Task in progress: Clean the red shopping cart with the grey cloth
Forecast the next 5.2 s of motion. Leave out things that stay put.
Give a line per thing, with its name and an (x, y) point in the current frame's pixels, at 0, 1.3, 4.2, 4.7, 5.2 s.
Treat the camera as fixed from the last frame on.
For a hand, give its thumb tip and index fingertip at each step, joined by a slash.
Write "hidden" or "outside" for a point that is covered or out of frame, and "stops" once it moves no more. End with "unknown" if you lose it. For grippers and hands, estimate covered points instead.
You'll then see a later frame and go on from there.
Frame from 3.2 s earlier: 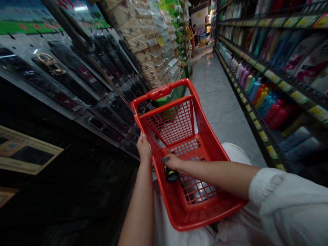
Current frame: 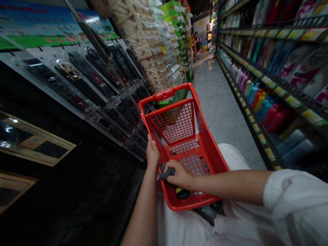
grey cloth with yellow patches: (171, 179) (181, 172) (208, 183) (200, 170) (194, 159)
right hand: (168, 179)/(166, 175) (186, 180)/(181, 173) (207, 188)/(202, 189) unknown

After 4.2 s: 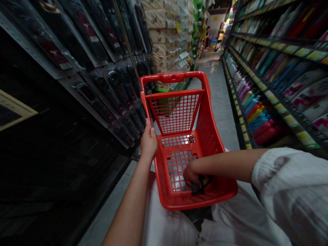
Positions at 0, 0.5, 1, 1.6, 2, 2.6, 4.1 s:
grey cloth with yellow patches: (199, 184) (193, 170) (187, 157) (188, 153) (195, 169) hidden (173, 188)

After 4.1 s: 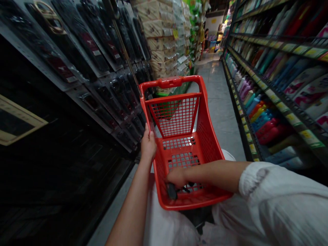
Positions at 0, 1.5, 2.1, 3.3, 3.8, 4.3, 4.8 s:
red shopping cart: (181, 143) (181, 140) (180, 140) (180, 139) (180, 140) (185, 137) (190, 135)
grey cloth with yellow patches: (174, 191) (166, 171) (170, 179) hidden (180, 188) (169, 167) (164, 162)
right hand: (177, 186)/(172, 184) (159, 164)/(159, 159) (164, 176)/(157, 172) unknown

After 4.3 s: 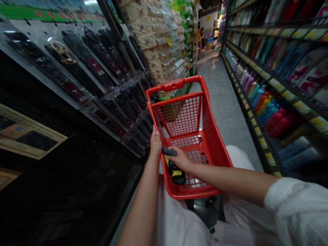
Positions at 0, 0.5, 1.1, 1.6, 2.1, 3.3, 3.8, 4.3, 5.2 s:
red shopping cart: (187, 138) (192, 135) (191, 136) (190, 137) (186, 140) (184, 144) (182, 144) (179, 143) (183, 139)
grey cloth with yellow patches: (174, 167) (168, 163) (186, 186) (210, 185) (223, 187) hidden (215, 176) (199, 125) (206, 112)
right hand: (167, 158)/(167, 151) (171, 166)/(161, 163) (191, 186)/(183, 197) (213, 185)/(210, 196) (224, 183)/(223, 199) unknown

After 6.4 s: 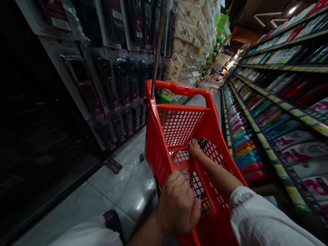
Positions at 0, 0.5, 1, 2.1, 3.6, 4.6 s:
red shopping cart: (188, 159) (189, 162) (191, 168) (191, 166) (191, 166) (189, 163)
grey cloth with yellow patches: (200, 143) (199, 155) (217, 154) (221, 171) (205, 155) (199, 147)
left hand: (198, 201)/(193, 205) (200, 201)/(195, 207) (201, 201)/(194, 206) (201, 197)/(194, 203) (195, 195)/(191, 198) (197, 200)/(192, 205)
right hand: (190, 147)/(189, 144) (189, 158)/(189, 153) (200, 159)/(200, 161) (218, 191)/(216, 193) (197, 166)/(197, 166) (189, 154)/(189, 153)

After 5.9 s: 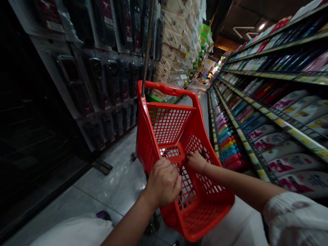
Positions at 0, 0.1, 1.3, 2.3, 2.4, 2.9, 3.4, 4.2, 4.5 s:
grey cloth with yellow patches: hidden hidden (200, 127) (210, 172) (210, 172) (197, 132) (199, 135) (189, 108) (185, 103)
left hand: (180, 176)/(176, 183) (181, 176)/(177, 183) (183, 171)/(179, 180) (184, 177)/(178, 186) (184, 177)/(178, 186) (181, 178)/(177, 187) (171, 185)/(169, 190) (154, 166)/(162, 141) (152, 167)/(162, 143)

